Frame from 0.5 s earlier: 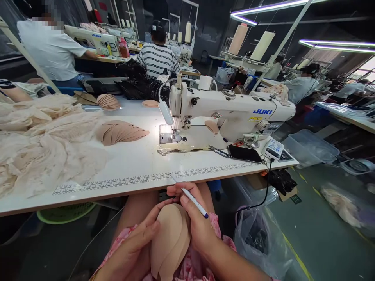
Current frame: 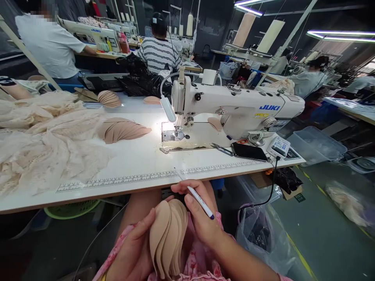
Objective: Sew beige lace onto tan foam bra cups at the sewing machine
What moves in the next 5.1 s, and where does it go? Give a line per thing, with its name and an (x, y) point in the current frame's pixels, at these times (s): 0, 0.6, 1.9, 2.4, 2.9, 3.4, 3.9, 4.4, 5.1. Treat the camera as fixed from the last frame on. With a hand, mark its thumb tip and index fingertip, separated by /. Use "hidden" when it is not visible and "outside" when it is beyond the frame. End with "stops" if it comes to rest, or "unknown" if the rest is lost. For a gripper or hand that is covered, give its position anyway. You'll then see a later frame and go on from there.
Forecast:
white marking pen: (197, 197) (190, 207) (190, 212) (198, 211) (200, 200) (201, 200) (200, 199) (195, 202) (195, 205)
nested stack of tan foam cups: (169, 238) (173, 236) (159, 221) (160, 224) (160, 226) (162, 220) (161, 218) (161, 219) (161, 221)
left hand: (159, 207)/(174, 196) (158, 210)/(176, 202) (151, 225)/(151, 195) unknown
right hand: (186, 197)/(181, 187) (179, 224)/(178, 194) (175, 217)/(181, 207) (185, 206)/(186, 205) (200, 190)/(194, 203) (200, 192)/(194, 203) (196, 192)/(191, 203) (192, 195)/(186, 207) (191, 199)/(185, 209)

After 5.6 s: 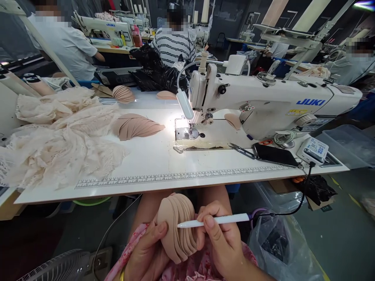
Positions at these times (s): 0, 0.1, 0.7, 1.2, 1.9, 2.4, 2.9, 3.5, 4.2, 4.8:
white marking pen: (213, 221) (217, 220) (213, 226) (204, 217) (234, 220) (223, 192) (222, 193) (225, 195) (225, 201) (219, 203)
nested stack of tan foam cups: (177, 227) (178, 227) (180, 228) (181, 225) (170, 213) (170, 216) (169, 218) (170, 217) stops
left hand: (171, 221)/(182, 197) (171, 221)/(182, 196) (173, 220)/(184, 196) (182, 244)/(170, 183) (149, 212)/(164, 192) (153, 207)/(164, 196) (159, 223)/(157, 196) (162, 218)/(164, 195) (163, 216)/(167, 195) (164, 216)/(171, 195)
right hand: (209, 214)/(201, 223) (210, 214)/(202, 223) (203, 224)/(196, 231) (188, 241)/(187, 208) (219, 207)/(211, 195) (220, 188)/(209, 191) (222, 187)/(210, 195) (224, 192)/(213, 199) (222, 196)/(212, 205) (217, 199)/(206, 209)

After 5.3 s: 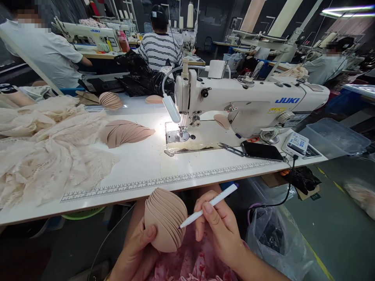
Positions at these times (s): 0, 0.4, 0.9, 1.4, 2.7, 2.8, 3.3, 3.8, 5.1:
white marking pen: (209, 205) (207, 206) (202, 209) (202, 212) hidden hidden hidden (202, 159) (203, 149)
nested stack of tan foam cups: (166, 220) (165, 220) (166, 219) (167, 217) (128, 92) (127, 95) (119, 98) stops
fanned pile of tan foam cups: (126, 133) (126, 133) (126, 133) (126, 133) (126, 133) (126, 133) (126, 133) (140, 137) (146, 153)
left hand: (156, 222)/(162, 199) (156, 222)/(162, 198) (159, 220)/(163, 195) (162, 224)/(166, 197) (136, 89)/(134, 89) (134, 88)/(130, 86) (127, 93)/(124, 88) (136, 145)/(140, 129) (134, 156)/(138, 132)
right hand: (205, 202)/(196, 214) (203, 203)/(194, 214) (197, 208)/(189, 219) (200, 211)/(189, 222) unknown

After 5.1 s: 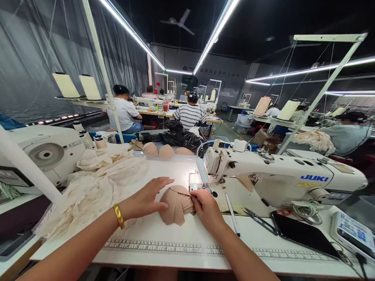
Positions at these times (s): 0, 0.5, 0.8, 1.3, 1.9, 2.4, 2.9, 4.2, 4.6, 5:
left hand: (167, 206)/(174, 182) (174, 201)/(181, 186) (172, 194)/(181, 189) (165, 180)/(168, 180) (171, 189)/(167, 177) (166, 196)/(160, 184) (179, 207)/(179, 187) (165, 208)/(169, 187) (156, 199)/(166, 193) (150, 181)/(151, 184)
right hand: (195, 197)/(189, 197) (196, 199)/(188, 197) (191, 217)/(178, 214) (201, 199)/(195, 197) (194, 200)/(191, 204) (196, 197)/(192, 199) (197, 199)/(190, 192) (190, 207)/(186, 198) (190, 204)/(187, 199) (193, 201)/(189, 199)

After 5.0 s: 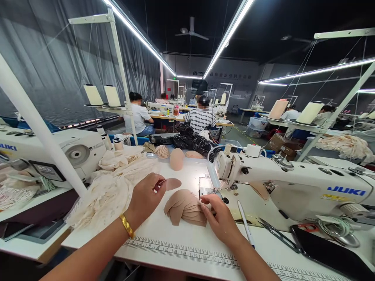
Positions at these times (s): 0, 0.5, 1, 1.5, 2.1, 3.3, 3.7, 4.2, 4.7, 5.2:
fanned pile of tan foam cups: (185, 208) (192, 210) (192, 210) (190, 209) (195, 211) (194, 202) (194, 202) (194, 202) (194, 202) (195, 208)
tan foam bra cup: (172, 184) (186, 197) (190, 198) hidden hidden hidden hidden hidden hidden hidden
tan foam bra cup: hidden (208, 225) (190, 224) hidden hidden (156, 199) (156, 199) (156, 199) hidden hidden
tan foam bra cup: hidden hidden hidden hidden hidden (176, 218) (162, 218) (157, 215) hidden hidden
tan foam bra cup: hidden hidden hidden hidden hidden (202, 228) (193, 238) (175, 226) (209, 235) (214, 233)
left hand: (163, 181)/(164, 184) (178, 211)/(184, 199) (185, 215)/(184, 200) (168, 201)/(185, 189) (175, 209)/(183, 189) (168, 223)/(163, 228) (154, 221)/(157, 222) (151, 214)/(153, 221) (173, 206)/(188, 186) (191, 226)/(191, 197)
right hand: (204, 204)/(199, 201) (216, 224)/(212, 224) (197, 243)/(190, 240) (207, 222)/(201, 201) (213, 217)/(210, 201) (209, 236)/(213, 232) (207, 239)/(209, 243) (195, 238)/(198, 233) (215, 223)/(214, 220) (201, 209)/(201, 207)

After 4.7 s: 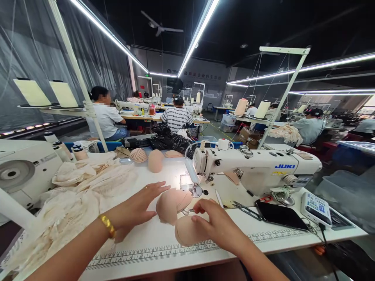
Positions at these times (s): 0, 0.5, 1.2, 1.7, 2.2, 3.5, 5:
fanned pile of tan foam cups: (173, 205) (175, 209) (178, 198) (178, 198) (178, 198) (178, 198) hidden
tan foam bra cup: hidden hidden (169, 211) (169, 211) (164, 215) (198, 229) (198, 229)
left hand: (154, 212)/(169, 188) (174, 227)/(173, 198) (153, 207)/(167, 197) (158, 205)/(176, 195) (151, 205)/(155, 201) unknown
right hand: (196, 217)/(195, 215) (183, 208)/(183, 206) (195, 225)/(191, 218) (173, 230)/(176, 224) (177, 227)/(177, 224) (203, 208)/(200, 204) (185, 211)/(183, 203)

